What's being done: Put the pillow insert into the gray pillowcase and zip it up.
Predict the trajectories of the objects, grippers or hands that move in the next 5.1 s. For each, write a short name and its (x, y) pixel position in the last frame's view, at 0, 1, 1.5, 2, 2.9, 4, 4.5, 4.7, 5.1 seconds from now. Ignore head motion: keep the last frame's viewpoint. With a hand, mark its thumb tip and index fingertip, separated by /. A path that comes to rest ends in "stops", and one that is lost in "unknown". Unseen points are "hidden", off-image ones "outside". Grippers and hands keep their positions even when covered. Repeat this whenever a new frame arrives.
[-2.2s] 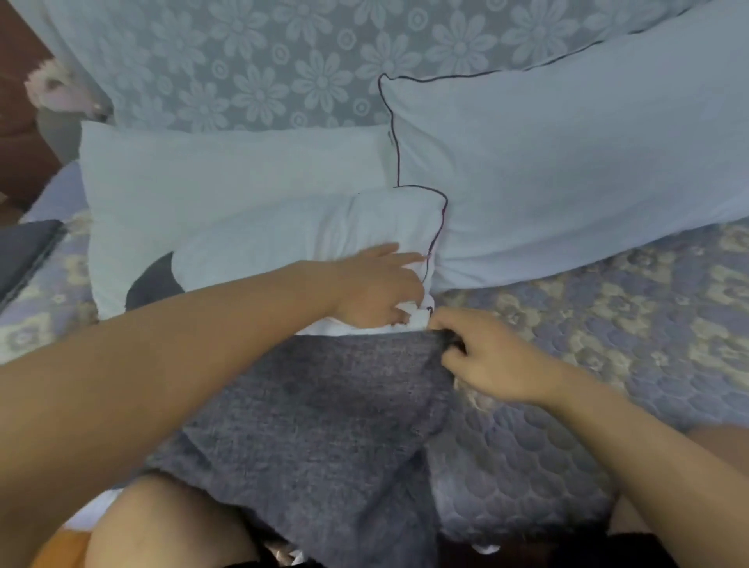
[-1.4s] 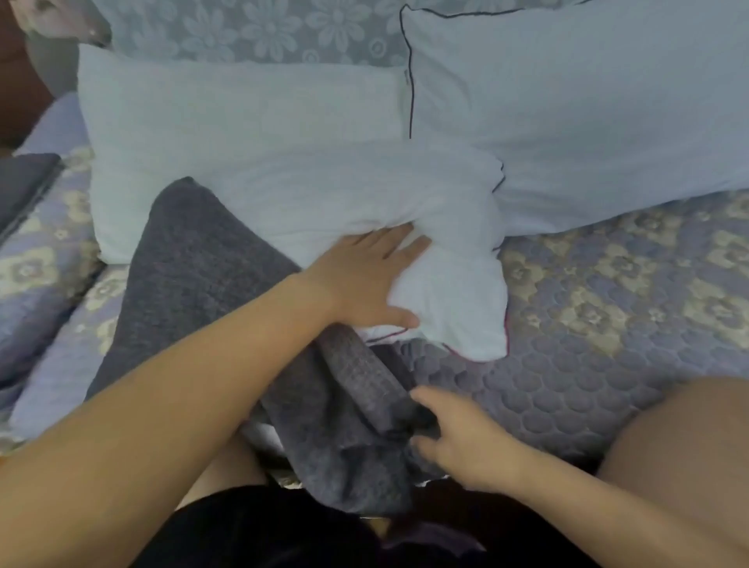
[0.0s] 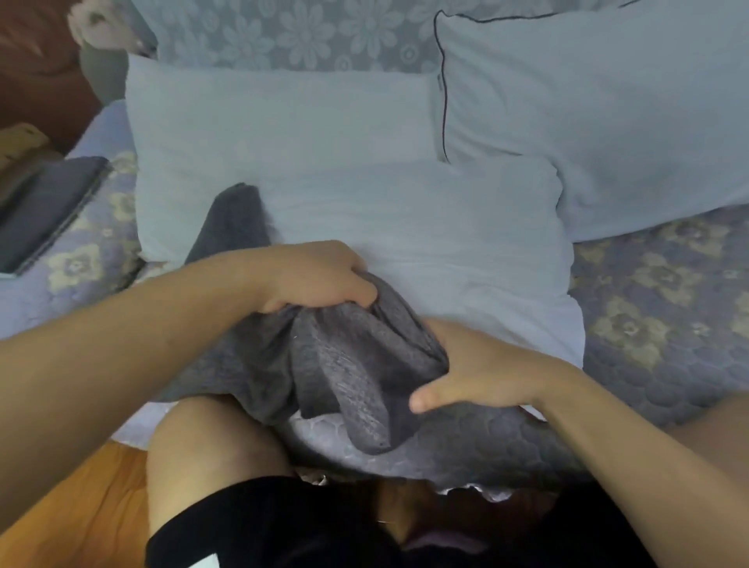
gray pillowcase: (293, 334) (267, 302) (267, 316) (276, 332) (269, 324) (281, 312) (285, 295) (288, 304) (289, 303)
white pillow insert with red piping: (415, 258) (415, 258) (415, 258) (401, 274) (380, 253) hidden (410, 199) (416, 197) (416, 191)
left hand: (368, 304)/(357, 310) (393, 307)/(386, 304) (388, 307)/(391, 298) (401, 377)/(420, 369) (373, 398)/(362, 400) (424, 369)/(431, 321) (439, 344)/(474, 282) (448, 337)/(476, 262) (456, 338)/(458, 270)
right hand: (404, 396)/(381, 337) (413, 324)/(417, 302) (416, 366)/(422, 358) (507, 333)/(501, 339) (432, 335)/(417, 331) unknown

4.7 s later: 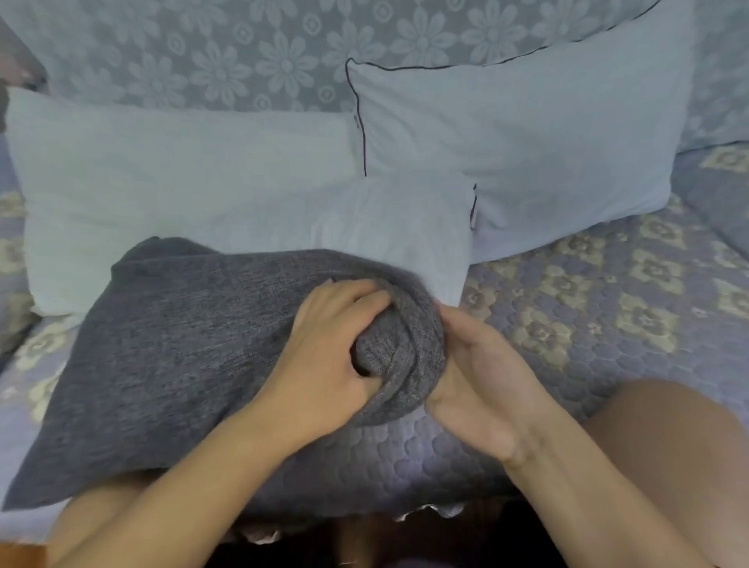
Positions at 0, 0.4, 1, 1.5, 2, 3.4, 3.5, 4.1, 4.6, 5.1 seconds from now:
gray pillowcase: (211, 357) (212, 356) (200, 350) (299, 300) (429, 313) (283, 196) (278, 188) (302, 222) (340, 225) (258, 216)
white pillow insert with red piping: (339, 234) (335, 229) (346, 191) outside hidden (459, 270) (437, 264) (429, 277) (458, 271) (459, 272)
left hand: (382, 368)/(399, 294) (390, 368)/(386, 302) (327, 286)/(349, 236) (167, 59)/(205, 50) (350, 108)/(347, 27) outside outside (173, 22)/(142, 14) (341, 150)/(319, 178) outside
right hand: (419, 305)/(376, 304) (428, 293)/(386, 288) (418, 277)/(413, 275) outside/(326, 59) outside outside (535, 20)/(543, 6) (495, 53)/(477, 99) outside outside

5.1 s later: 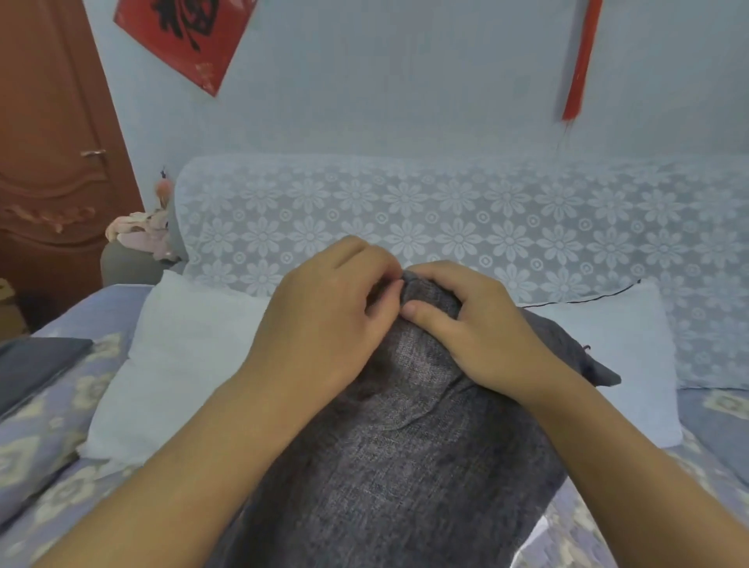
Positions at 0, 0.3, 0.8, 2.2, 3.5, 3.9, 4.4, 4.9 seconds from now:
gray pillowcase: (398, 468) (394, 468) (392, 468) (399, 456) (414, 436) (364, 427) (249, 489) (247, 498)
white pillow insert with red piping: (536, 541) (533, 539) (530, 543) (535, 531) (526, 532) (456, 460) (357, 438) (329, 469)
left hand: (396, 278)/(396, 277) (391, 288)/(379, 287) (403, 269)/(413, 249) (396, 272)/(399, 264) (374, 337)/(361, 296) (336, 339)/(330, 301) (334, 273)/(321, 263) (297, 307)/(297, 290)
right hand: (403, 302)/(393, 277) (397, 301)/(391, 276) (404, 293)/(394, 279) (395, 291)/(388, 286) (549, 279)/(542, 270) (502, 308)/(484, 306) (380, 327)/(394, 291) (338, 319)/(348, 303)

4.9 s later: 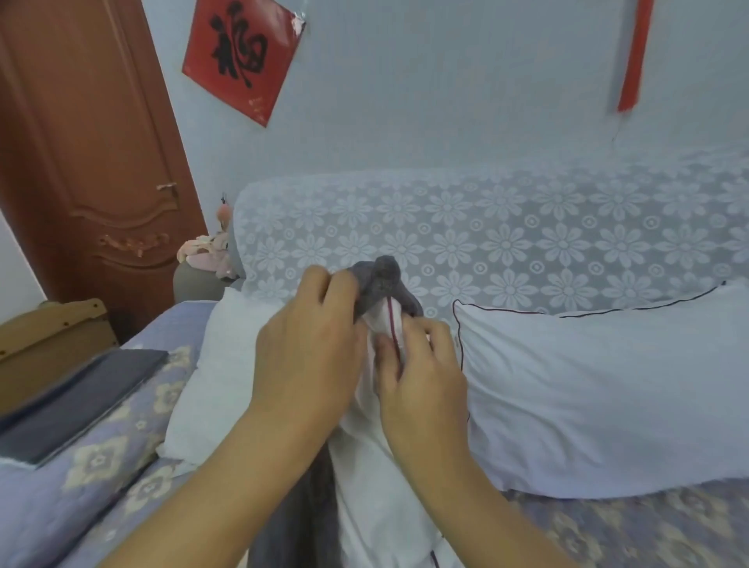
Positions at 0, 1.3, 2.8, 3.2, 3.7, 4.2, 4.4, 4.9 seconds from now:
gray pillowcase: (304, 504) (326, 445) (626, 543) (643, 537) (661, 558) outside outside outside
white pillow insert with red piping: (380, 480) (402, 462) (625, 408) (654, 410) (641, 415) outside (711, 448) (701, 464)
left hand: (345, 321)/(345, 305) (353, 370)/(350, 366) (580, 454)/(564, 437) (596, 439)/(539, 427) (646, 447)/(599, 467) (551, 492)/(552, 483) (457, 456)/(456, 420) (436, 438)/(457, 442)
right hand: (384, 332)/(393, 317) (407, 311)/(390, 285) outside outside (647, 383)/(633, 388) (528, 468)/(512, 468) (500, 479)/(470, 470) (477, 491)/(462, 477)

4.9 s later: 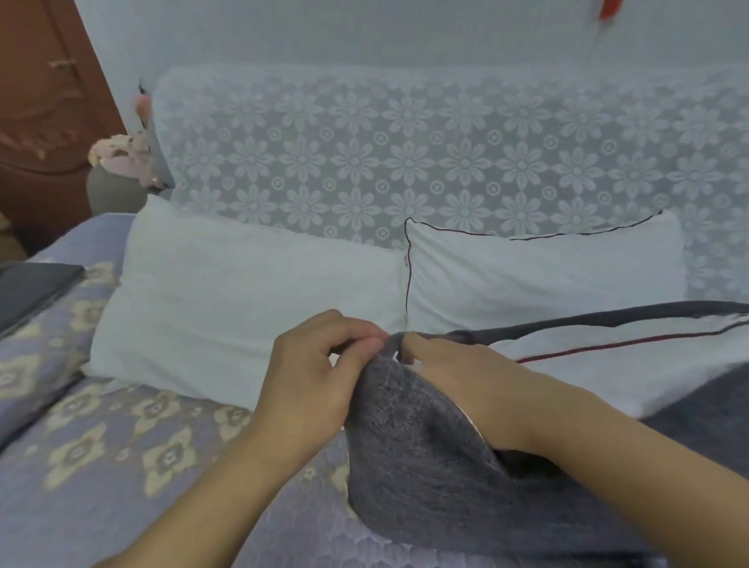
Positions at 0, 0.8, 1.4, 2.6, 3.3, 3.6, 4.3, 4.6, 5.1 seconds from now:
gray pillowcase: (550, 474) (538, 473) (479, 374) (436, 397) (431, 411) (407, 372) (406, 378) (437, 390) (435, 373)
white pillow insert with red piping: (614, 357) (557, 376) (488, 270) (443, 311) (386, 325) (412, 312) (432, 308) (469, 296) (362, 252)
left hand: (368, 340)/(387, 343) (396, 311)/(402, 315) (323, 193)/(335, 181) (418, 317)/(407, 334) (485, 359)/(494, 334) (649, 351)/(641, 310) (637, 351)/(633, 336) (431, 304)/(406, 289) (309, 266)/(300, 272)
right hand: (408, 392)/(394, 380) (727, 301)/(710, 296) (582, 318)/(593, 330) (649, 294)/(656, 322) (657, 301)/(642, 283) (668, 307)/(651, 288) (642, 300)/(631, 298) (578, 301)/(580, 298) (519, 268)/(529, 263)

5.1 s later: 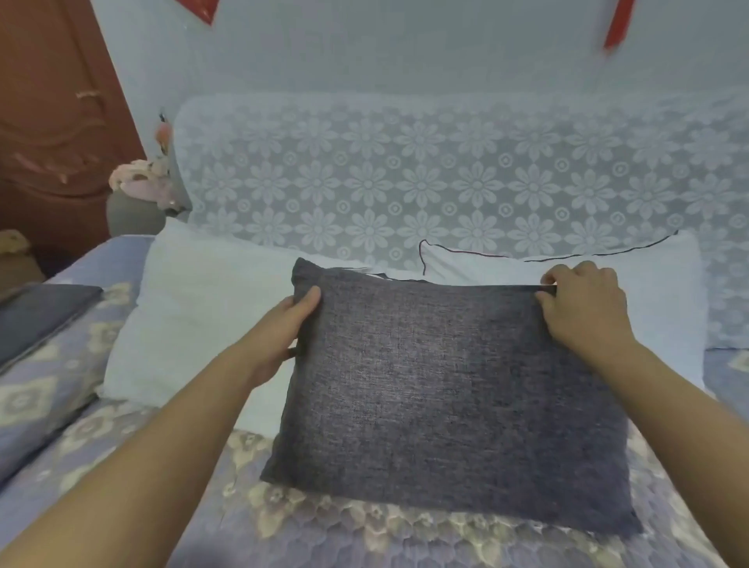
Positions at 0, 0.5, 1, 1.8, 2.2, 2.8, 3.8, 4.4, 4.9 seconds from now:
gray pillowcase: (456, 398) (446, 398) (433, 406) (358, 402) (354, 409) (360, 413) (395, 443) (398, 458) (439, 455)
white pillow insert with red piping: (380, 275) (454, 298) (443, 317) (415, 316) (415, 314) (357, 307) (541, 310) (619, 340) hidden
left hand: (328, 289)/(318, 294) (302, 467)/(302, 457) (280, 354)/(282, 355) (253, 313)/(258, 320) (238, 318)/(245, 327) (245, 321)/(249, 330) (395, 350)/(397, 355) (459, 389)/(439, 393) (442, 375)/(427, 380)
right hand: (539, 291)/(548, 285) (427, 333)/(448, 305) (426, 346)/(448, 356) (267, 303)/(283, 328) (269, 300)/(284, 314) (369, 300)/(382, 304) (459, 313)/(468, 334) (529, 336)/(538, 352) (717, 323)/(728, 337)

